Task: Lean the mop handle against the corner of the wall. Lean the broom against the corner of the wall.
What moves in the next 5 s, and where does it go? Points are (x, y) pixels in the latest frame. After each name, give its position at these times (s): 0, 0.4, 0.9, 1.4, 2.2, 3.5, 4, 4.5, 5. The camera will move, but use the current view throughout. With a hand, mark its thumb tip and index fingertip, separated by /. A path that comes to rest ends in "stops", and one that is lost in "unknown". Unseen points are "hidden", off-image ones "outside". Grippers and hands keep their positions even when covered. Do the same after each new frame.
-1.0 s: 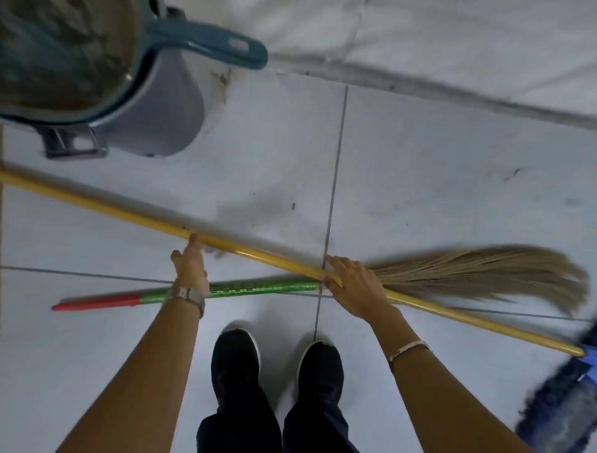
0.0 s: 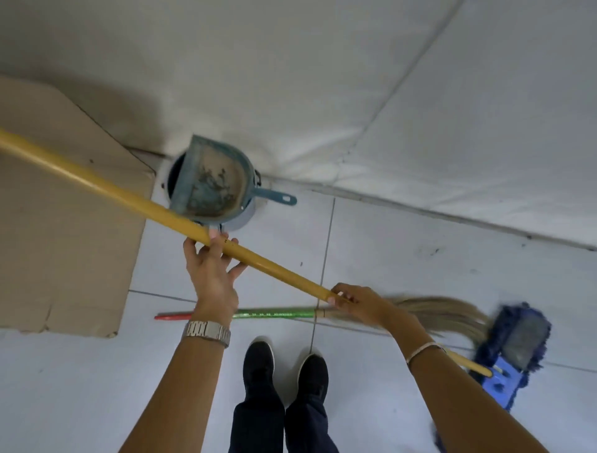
right hand: (329, 298)/(332, 304) (441, 177)/(422, 215) unknown

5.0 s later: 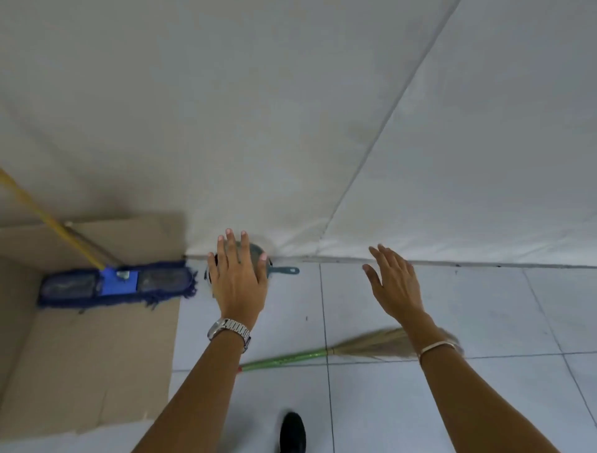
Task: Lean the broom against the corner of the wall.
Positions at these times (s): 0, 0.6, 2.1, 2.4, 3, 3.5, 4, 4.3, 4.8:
grass broom with red and green handle: (328, 352) (328, 352) (316, 308) (269, 299) outside outside outside outside outside
left hand: (261, 255)/(243, 238) (249, 348)/(241, 352) (229, 200)/(199, 172) (170, 53)/outside unknown
right hand: (367, 264)/(373, 247) (296, 344)/(298, 330) (286, 282)/(298, 282) (240, 255)/(263, 255) outside outside outside outside outside

